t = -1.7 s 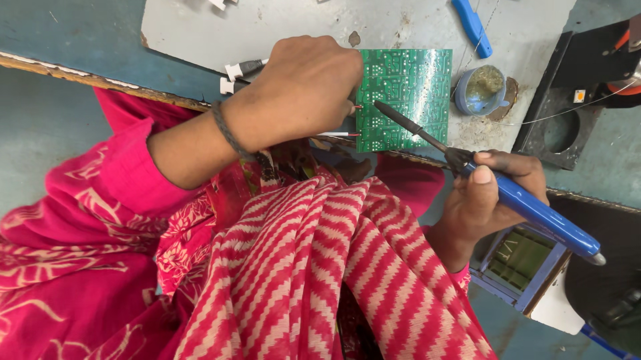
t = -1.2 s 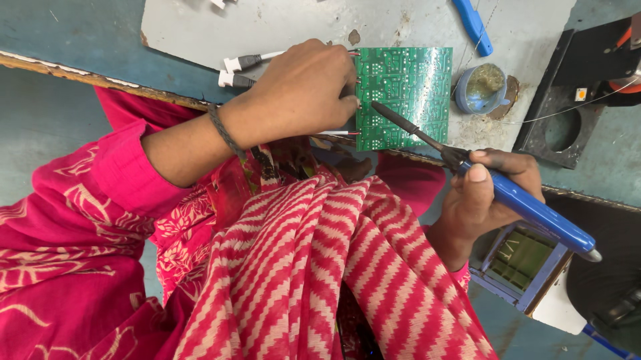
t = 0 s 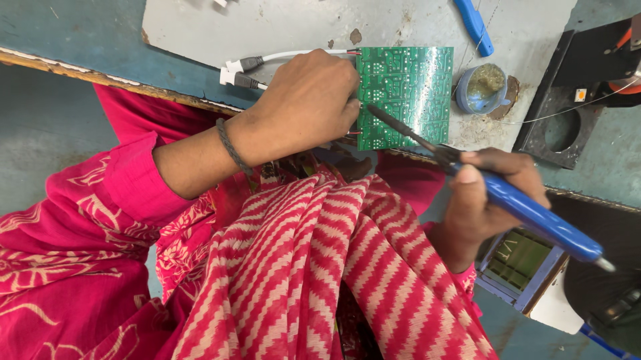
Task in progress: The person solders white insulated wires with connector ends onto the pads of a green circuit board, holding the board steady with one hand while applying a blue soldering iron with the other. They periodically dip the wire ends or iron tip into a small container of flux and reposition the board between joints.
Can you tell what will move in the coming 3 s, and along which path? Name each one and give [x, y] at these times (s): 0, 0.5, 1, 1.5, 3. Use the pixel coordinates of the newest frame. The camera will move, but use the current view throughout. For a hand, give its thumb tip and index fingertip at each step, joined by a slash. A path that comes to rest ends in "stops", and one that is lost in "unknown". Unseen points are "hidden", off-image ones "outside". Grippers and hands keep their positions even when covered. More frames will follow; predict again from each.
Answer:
blue soldering iron: [486, 183] [481, 197] [478, 194] [475, 217] [493, 311]
green circuit board: [404, 98] [404, 98] [404, 98] [404, 98] [383, 152]
white wire with connector: [295, 92] [292, 109] [301, 106] [281, 122] hidden
left hand: [350, 102]/[331, 99] [345, 117]/[329, 114] [349, 115]/[336, 112] [333, 131]/[320, 127] [344, 164]/[333, 147]
right hand: [469, 164]/[473, 160] [469, 179]/[471, 175] [460, 175]/[464, 172] [463, 202]/[469, 193] [477, 329]/[515, 297]

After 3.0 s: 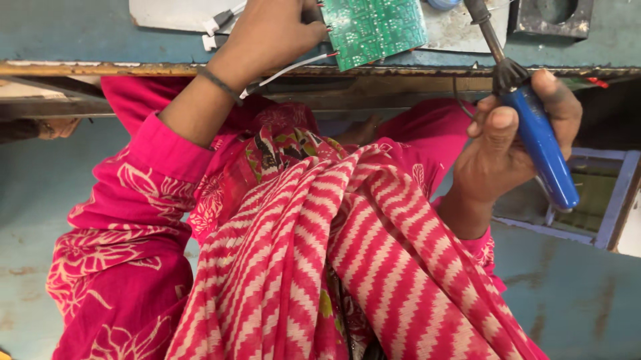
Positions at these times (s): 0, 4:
blue soldering iron: [519, 100] [538, 12]
left hand: [334, 24]/[321, 17] outside
right hand: [505, 117]/[541, 82] [529, 30]/[550, 7]

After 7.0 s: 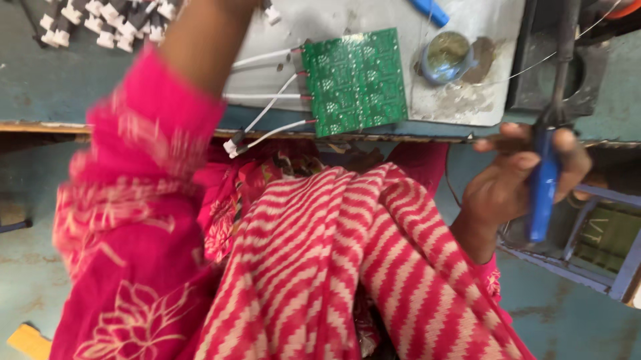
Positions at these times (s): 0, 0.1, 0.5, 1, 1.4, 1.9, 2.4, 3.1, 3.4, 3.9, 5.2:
blue soldering iron: [547, 135] [548, 132] [490, 124] [452, 146] [488, 62] [488, 71] [514, 133] [514, 135] [517, 135] [526, 128] [572, 157]
small blue flux container: [447, 58] [447, 58] [447, 58] [447, 58] [447, 58] [427, 78] [439, 112] [439, 112] [443, 112] [445, 109] [529, 46]
white wire with connector: hidden hidden [356, 116] [342, 115] [340, 97] [344, 105] [335, 116] [335, 115] [333, 116] [333, 116] [254, 76]
right hand: [530, 160]/[569, 136] [514, 149]/[558, 132] [428, 138]/[479, 130] [394, 158]/[444, 152] [393, 101]/[472, 61] [399, 99]/[472, 71] [409, 136]/[494, 139] [407, 139]/[494, 141] [411, 140]/[500, 142] [417, 136]/[507, 133] [592, 155]/[586, 149]

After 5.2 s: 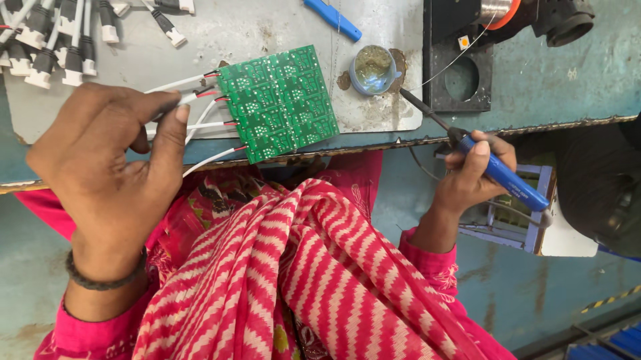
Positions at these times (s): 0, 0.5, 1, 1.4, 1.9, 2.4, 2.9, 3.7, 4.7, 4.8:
blue soldering iron: [473, 148] [487, 146] [497, 138] [525, 147] [520, 153] [550, 160] [503, 140] [453, 103] [463, 103] [456, 104]
white wire with connector: [155, 110] [151, 108] [179, 34] [242, 61] [223, 98] [236, 95] [252, 109] [257, 110] stops
left hand: [171, 113]/[165, 104] [161, 125]/[157, 104] [181, 59]/[185, 45] [261, 61]/[257, 56] [258, 91]/[253, 85] [284, 92]/[278, 87] [297, 99]/[289, 98] [302, 99]/[292, 98] stops
right hand: [486, 145]/[482, 140] [498, 139]/[493, 137] [506, 130]/[503, 128] [536, 139]/[540, 135] [535, 145]/[535, 143] [577, 161]/[572, 152] [531, 135]/[523, 128] [461, 91]/[455, 91] [464, 92]/[461, 92] [460, 94]/[456, 94]

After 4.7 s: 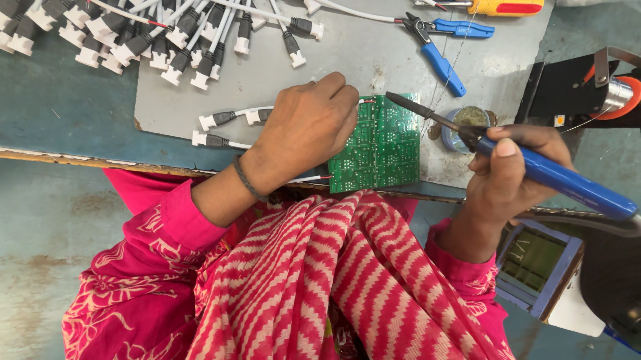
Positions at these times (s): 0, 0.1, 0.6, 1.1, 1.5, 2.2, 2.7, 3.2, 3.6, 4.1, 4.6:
blue soldering iron: [506, 152] [499, 151] [491, 151] [495, 150] [489, 150] [496, 151] [492, 152] [499, 154] [489, 151] stops
right hand: [511, 143]/[507, 140] [506, 144]/[501, 141] [492, 140]/[483, 139] [502, 141]/[499, 138] [495, 138]/[487, 138] [502, 142]/[496, 140] [495, 142]/[491, 141] [507, 145]/[507, 138] [495, 143]/[492, 138] [492, 141]/[486, 139] [493, 141]/[493, 137]

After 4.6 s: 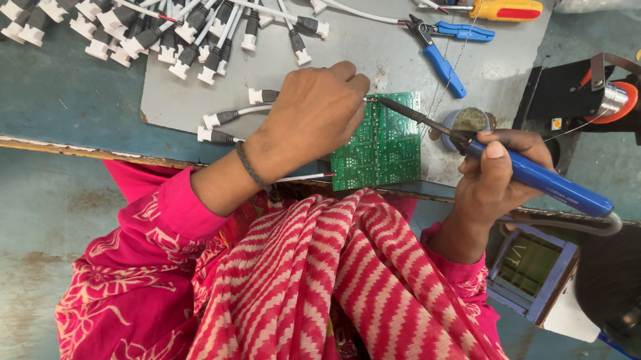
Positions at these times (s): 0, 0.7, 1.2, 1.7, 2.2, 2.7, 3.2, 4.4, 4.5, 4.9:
blue soldering iron: [492, 154] [485, 154] [488, 154] [481, 154] [489, 159] [490, 159] [493, 163] [532, 219] [526, 220] [524, 208]
green circuit board: [376, 141] [376, 141] [376, 141] [376, 141] [372, 138] [368, 137] [364, 132] [341, 121] stops
white wire with connector: [312, 97] [312, 97] [313, 97] [312, 93] [310, 92] [306, 90] [302, 86] [269, 71] [268, 71] [264, 78]
left hand: [359, 106]/[350, 96] [368, 103]/[352, 90] [367, 101]/[352, 88] [364, 97]/[356, 86] [359, 98]/[349, 86] [357, 95]/[345, 85] [352, 92]/[337, 78] [326, 76]/[304, 71] [324, 76]/[302, 71] [317, 77]/[303, 74]
right hand: [498, 145]/[497, 141] [492, 144]/[490, 140] [496, 144]/[493, 142] [488, 146]/[488, 141] [499, 151]/[495, 144] [499, 151]/[495, 144] [502, 156]/[503, 150] [548, 222]/[547, 212] [541, 222]/[541, 213] [535, 204]/[534, 200]

